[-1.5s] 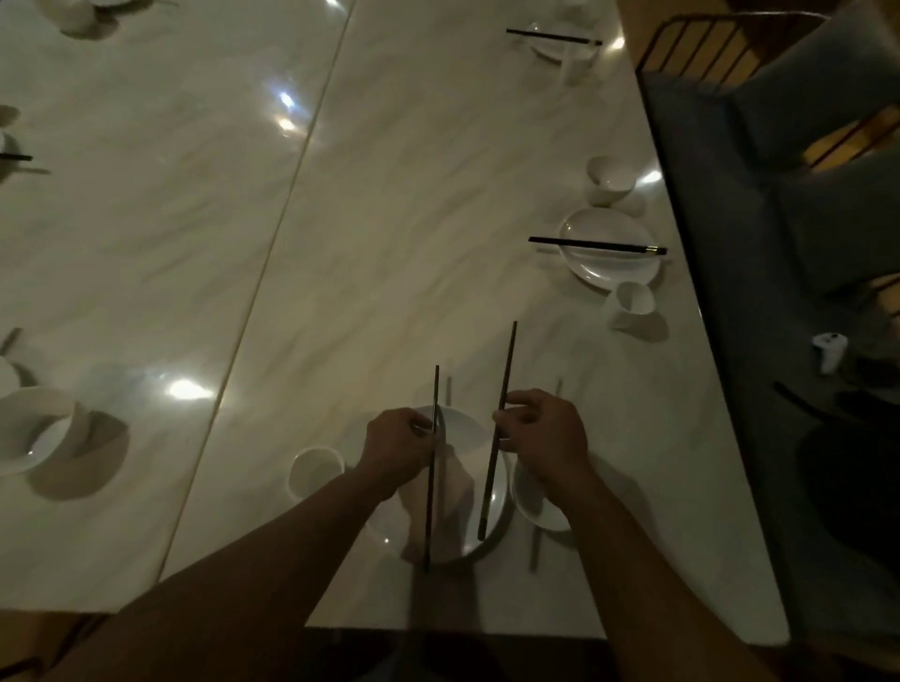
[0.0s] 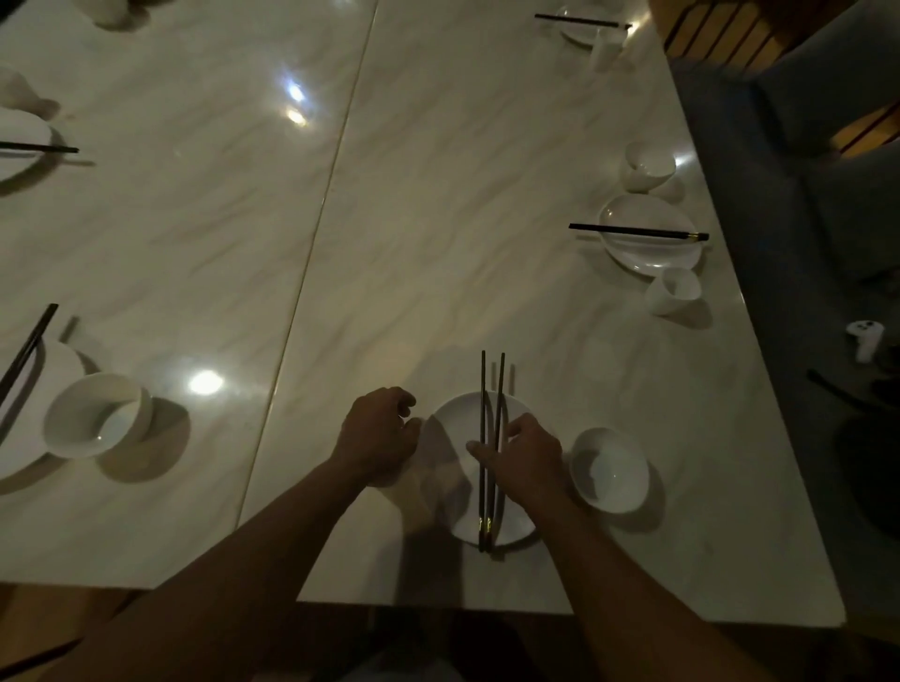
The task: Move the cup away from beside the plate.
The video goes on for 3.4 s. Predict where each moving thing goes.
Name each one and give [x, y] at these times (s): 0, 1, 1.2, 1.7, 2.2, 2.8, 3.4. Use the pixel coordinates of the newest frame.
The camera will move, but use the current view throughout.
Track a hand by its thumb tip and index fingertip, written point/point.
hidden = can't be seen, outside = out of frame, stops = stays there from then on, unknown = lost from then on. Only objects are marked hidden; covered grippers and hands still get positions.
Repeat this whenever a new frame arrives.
left hand: [419, 417]/[412, 399] [416, 418]/[407, 397] [417, 420]/[405, 400] [412, 420]/[400, 405] [412, 419]/[398, 403] [407, 488]/[410, 429] [422, 486]/[421, 439]
right hand: [470, 443]/[505, 432] [479, 459]/[497, 450] [480, 459]/[497, 450] [479, 458]/[496, 449] [479, 460]/[497, 450] [534, 423]/[542, 424] [622, 404]/[631, 409]

